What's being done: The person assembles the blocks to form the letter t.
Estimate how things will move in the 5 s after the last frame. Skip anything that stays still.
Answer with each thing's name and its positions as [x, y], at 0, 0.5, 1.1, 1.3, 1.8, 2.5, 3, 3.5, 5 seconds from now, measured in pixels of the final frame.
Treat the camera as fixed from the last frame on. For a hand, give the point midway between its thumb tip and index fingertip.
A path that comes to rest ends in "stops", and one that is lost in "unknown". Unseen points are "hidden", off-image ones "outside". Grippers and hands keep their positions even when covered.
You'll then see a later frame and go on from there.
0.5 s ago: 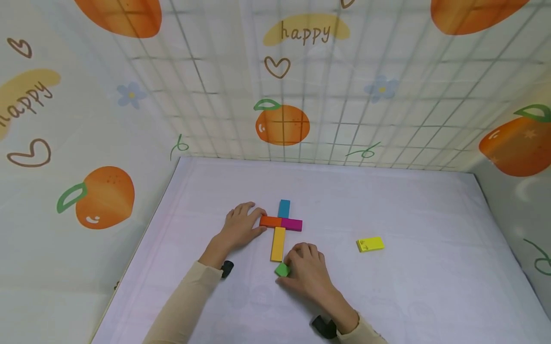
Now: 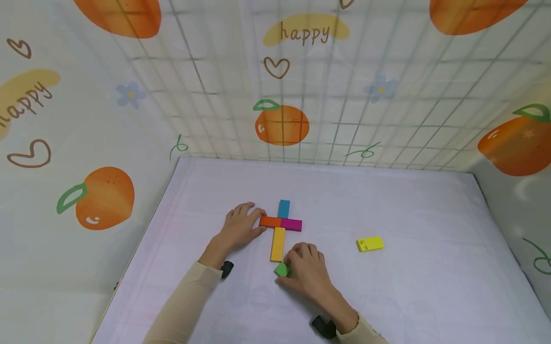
bright yellow rectangular block: [370, 245] [370, 245] [370, 245] [370, 245] [370, 245] [370, 245] [370, 244] [370, 244] [334, 257]
right hand: [280, 272] [280, 273] [289, 264] [298, 261] [325, 251] [363, 243] [367, 245] [366, 245] [331, 258]

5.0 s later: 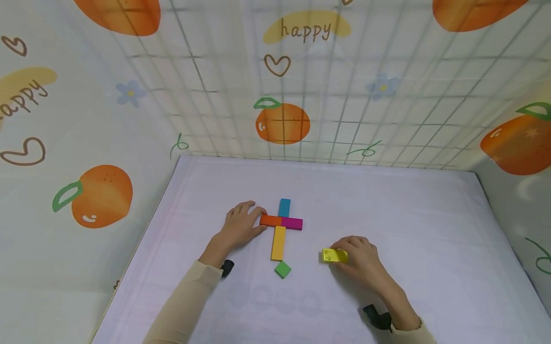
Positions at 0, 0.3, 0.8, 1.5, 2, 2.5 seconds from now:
bright yellow rectangular block: [335, 255] [325, 259] [315, 267] [304, 275] [303, 276] hidden
right hand: [332, 257] [323, 261] [310, 268] [300, 276] [298, 278] unknown

